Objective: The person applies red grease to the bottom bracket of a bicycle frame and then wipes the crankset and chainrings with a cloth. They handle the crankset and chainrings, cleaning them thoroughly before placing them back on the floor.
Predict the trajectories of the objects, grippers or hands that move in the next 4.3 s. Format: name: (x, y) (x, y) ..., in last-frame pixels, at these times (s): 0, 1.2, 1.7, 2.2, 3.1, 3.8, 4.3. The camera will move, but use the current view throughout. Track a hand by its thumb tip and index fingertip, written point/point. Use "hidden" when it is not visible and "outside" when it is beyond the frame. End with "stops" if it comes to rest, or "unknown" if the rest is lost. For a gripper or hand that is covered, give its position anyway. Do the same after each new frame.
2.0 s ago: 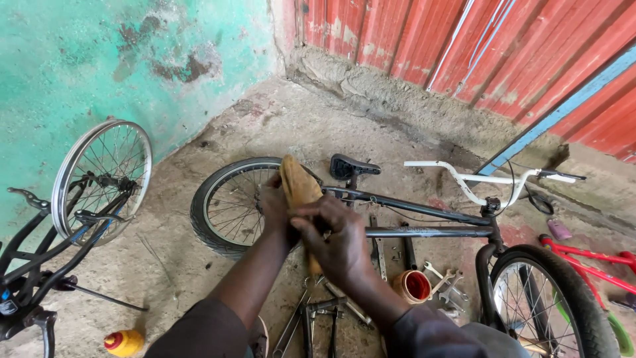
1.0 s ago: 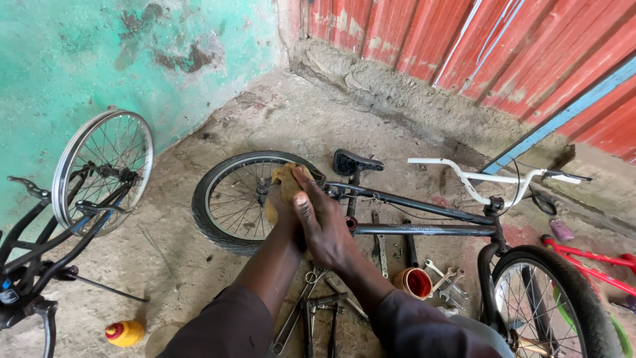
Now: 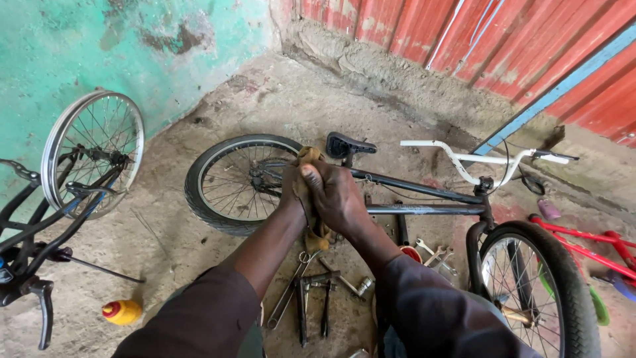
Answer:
brown cloth rag: (313, 199) (340, 202) (331, 238) (339, 294) stops
bunch of metal bearing rings: hidden hidden (303, 189) (316, 193) (313, 185) (309, 181) (307, 179)
left hand: (326, 158)/(330, 162) (317, 175)/(323, 179) (301, 151)/(324, 173) (294, 147)/(344, 169) (285, 139)/(342, 160) (285, 140)/(335, 154) (283, 138)/(329, 150)
right hand: (302, 164)/(308, 194) (347, 179)/(348, 180) (351, 235)/(335, 240) (325, 203)/(331, 190) (401, 164)/(406, 164) (363, 182)/(364, 173) (327, 201)/(328, 200)

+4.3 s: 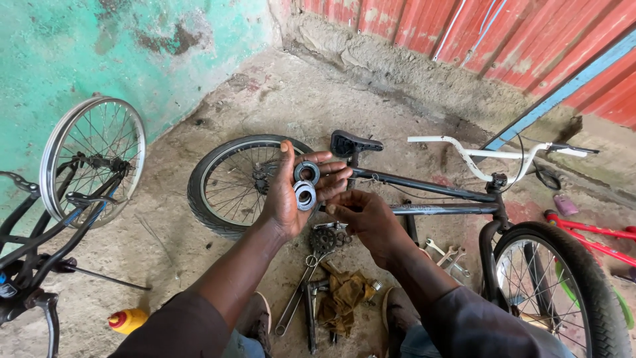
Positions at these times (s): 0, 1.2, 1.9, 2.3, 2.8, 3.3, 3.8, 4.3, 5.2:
bunch of metal bearing rings: (305, 186) (300, 189) (284, 183) (316, 187) (347, 186) (392, 185) (421, 182) (416, 195) hidden
black toothed chainring: (322, 240) (322, 240) (322, 240) (322, 240) (322, 240) (322, 240) (322, 240) (325, 233) (375, 205)
black crank arm with spindle: (309, 306) (309, 306) (309, 306) (309, 306) (309, 306) (309, 306) (309, 306) (309, 306) (319, 318)
left hand: (278, 143)/(328, 155) (273, 143)/(325, 156) (271, 161)/(291, 173) (292, 144)/(336, 159) (297, 150)/(352, 157) (336, 230)/(323, 234) (308, 258)/(305, 259) (319, 239)/(314, 240) (310, 284)/(301, 289)
right hand: (327, 209)/(328, 207) (452, 135)/(386, 152) (426, 149)/(369, 177) (349, 184)/(349, 184) (347, 191)/(346, 187) (399, 161)/(391, 162) (428, 159)/(420, 160) (424, 162)/(414, 177) (377, 218)/(386, 226)

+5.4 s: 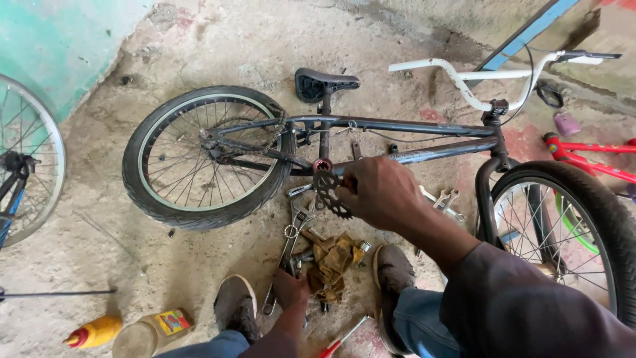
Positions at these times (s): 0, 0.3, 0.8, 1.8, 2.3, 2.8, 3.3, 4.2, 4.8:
brown cloth rag: (332, 264) (332, 264) (332, 264) (332, 264) (332, 264) (332, 264) (332, 264) (332, 264) (324, 252)
bunch of metal bearing rings: hidden hidden hidden hidden hidden (307, 243) (323, 213) (287, 250) (270, 265)
black toothed chainring: (333, 194) (346, 192) (367, 194) (196, 343) (233, 280) (219, 241) (173, 207) (153, 199) (179, 196)
black crank arm with spindle: (296, 266) (289, 268) (209, 206) outside (64, 292) (145, 277) (185, 254) (189, 244) (209, 244)
left hand: (302, 273)/(282, 274) (297, 270)/(289, 274) (235, 199)/(219, 185) (212, 195)/(229, 172) (203, 181)/(204, 175) (172, 138)/(206, 161) (214, 154)/(209, 157) (220, 159)/(224, 167) (229, 160)/(232, 163)
right hand: (348, 189)/(356, 198) (350, 175)/(358, 185) (356, 158)/(363, 161) (310, 157)/(302, 186) (326, 144)/(314, 171) (313, 139)/(304, 166) (315, 175)/(311, 187) (286, 251)/(296, 249) (327, 244)/(337, 244)

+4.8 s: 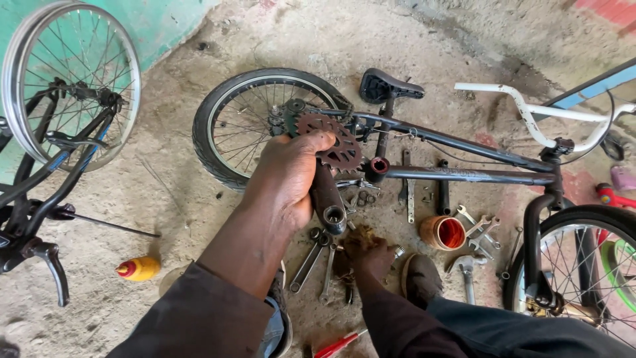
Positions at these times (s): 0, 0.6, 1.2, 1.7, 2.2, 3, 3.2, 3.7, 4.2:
brown cloth rag: (358, 249) (362, 254) (374, 254) (410, 210) (455, 150) (478, 157) (413, 167) (516, 150) (403, 163)
black toothed chainring: (332, 142) (330, 125) (337, 134) (334, 125) (370, 145) (369, 147) (365, 134) (351, 138) (341, 130)
black crank arm with spindle: (327, 194) (326, 168) (336, 174) (323, 163) (334, 185) (329, 199) (325, 207) (313, 194) (319, 190)
left hand: (327, 133)/(321, 138) (326, 124)/(315, 126) (331, 125)/(322, 128) (339, 121)/(323, 119) (375, 153)/(341, 112) (374, 162)/(358, 108) (390, 163)/(376, 107) (367, 159)/(349, 111) (383, 161)/(354, 107)
right hand: (362, 242)/(371, 244) (396, 252)/(394, 254) (387, 251)/(392, 255) (445, 197)/(456, 210) (480, 92)/(469, 97) (449, 130)/(448, 87) (385, 181)/(374, 142) (531, 82)/(516, 78) (433, 102)/(414, 108)

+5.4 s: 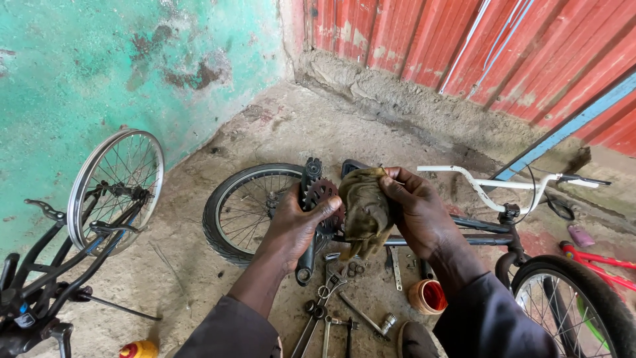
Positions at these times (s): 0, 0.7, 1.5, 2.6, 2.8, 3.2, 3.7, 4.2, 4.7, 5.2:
brown cloth rag: (364, 211) (344, 218) (343, 228) (326, 208) (326, 206) (337, 215) (343, 221) (402, 198) (355, 204) (343, 208)
black toothed chainring: (324, 204) (317, 193) (321, 196) (297, 182) (296, 181) (303, 182) (301, 178) (311, 193) (338, 212) (332, 221)
black crank arm with spindle: (308, 239) (310, 243) (310, 246) (296, 230) (295, 229) (293, 237) (290, 232) (290, 234) (310, 250) (314, 254)
left hand: (341, 198)/(323, 193) (329, 198)/(316, 188) (332, 206)/(319, 192) (309, 183)/(303, 181) (309, 182)/(306, 182) (317, 188)/(312, 180) (314, 182)/(306, 177) (293, 173)/(302, 183) (323, 191)/(336, 177) (326, 185)/(330, 181)
right hand: (383, 177)/(377, 178) (402, 172)/(391, 176) (400, 173)/(400, 174) (374, 257)/(371, 251) (367, 240)/(365, 214) (371, 193)/(353, 190) (362, 220)/(354, 220) (399, 198)/(388, 189) (357, 206)/(347, 188) (330, 223)/(338, 193)

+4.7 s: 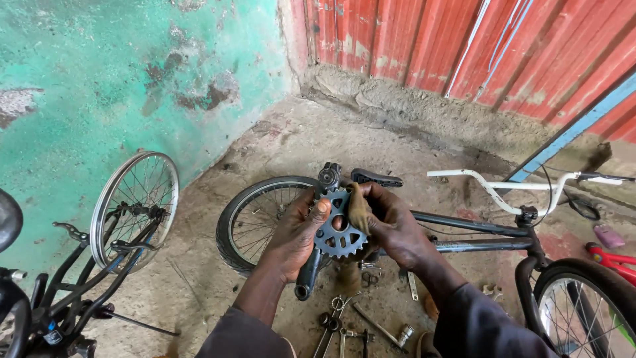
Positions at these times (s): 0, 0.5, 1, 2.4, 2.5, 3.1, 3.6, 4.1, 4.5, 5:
brown cloth rag: (356, 214) (345, 218) (342, 230) (387, 196) (382, 191) (362, 193) (363, 210) (414, 193) (471, 190) (363, 220)
black toothed chainring: (339, 223) (334, 231) (333, 233) (352, 249) (352, 255) (363, 267) (352, 272) (347, 260) (343, 266) (339, 269)
black crank arm with spindle: (313, 261) (318, 265) (317, 259) (332, 216) (336, 220) (351, 230) (335, 227) (329, 216) (325, 217) (324, 221)
left hand: (323, 202)/(337, 188) (325, 197)/(332, 192) (319, 198)/(316, 188) (356, 239)/(346, 211) (358, 244)/(350, 213) (366, 260)/(363, 222) (353, 260)/(354, 220) (346, 241)/(342, 225) (343, 240)/(340, 226) (346, 241)/(344, 222)
right hand: (356, 215)/(347, 198) (333, 233)/(340, 204) (340, 218)/(341, 208) (390, 178)/(382, 193) (376, 190)/(375, 188) (363, 193)/(366, 201) (355, 217)/(366, 213) (436, 158)/(421, 165) (492, 153)/(479, 156) (353, 221)/(360, 208)

